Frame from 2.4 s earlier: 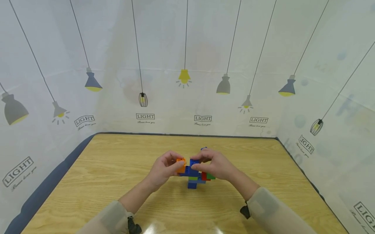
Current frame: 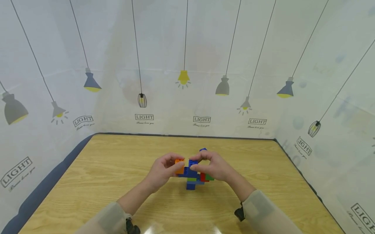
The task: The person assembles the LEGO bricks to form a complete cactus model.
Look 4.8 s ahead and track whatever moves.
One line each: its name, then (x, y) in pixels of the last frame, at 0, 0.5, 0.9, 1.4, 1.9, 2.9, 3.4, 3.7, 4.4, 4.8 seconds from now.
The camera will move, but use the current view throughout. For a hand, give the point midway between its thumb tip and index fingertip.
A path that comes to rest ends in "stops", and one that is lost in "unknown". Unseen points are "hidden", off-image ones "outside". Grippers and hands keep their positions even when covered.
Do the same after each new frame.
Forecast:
blue square LEGO brick: (203, 150) (203, 150) (203, 150) (203, 150) (203, 150) (203, 152) (206, 154) (209, 154) (218, 151) (215, 151)
right hand: (191, 162) (191, 162) (191, 162) (203, 150) (208, 148) (202, 150) (204, 153) (208, 151) (219, 150) (214, 148)

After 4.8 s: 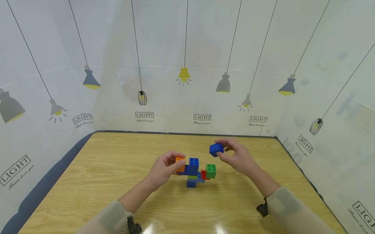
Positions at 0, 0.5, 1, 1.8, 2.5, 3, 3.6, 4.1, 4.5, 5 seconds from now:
blue square LEGO brick: (216, 150) (204, 154) (196, 155) stops
right hand: (215, 146) (203, 150) (194, 153) (193, 152) (193, 152) (193, 153) (193, 152) (193, 153) (193, 152) (205, 153)

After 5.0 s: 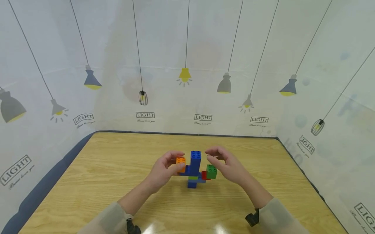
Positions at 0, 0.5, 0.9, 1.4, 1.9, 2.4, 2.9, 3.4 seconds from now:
multicolored LEGO cactus model: (193, 176) (193, 176) (194, 174) (194, 171) (194, 169) (195, 166) stops
blue square LEGO brick: (196, 156) (196, 156) (196, 151) (196, 145) (195, 144) (195, 143) (195, 144) (195, 149)
right hand: (206, 154) (212, 169) (210, 167) (209, 165) (209, 163) stops

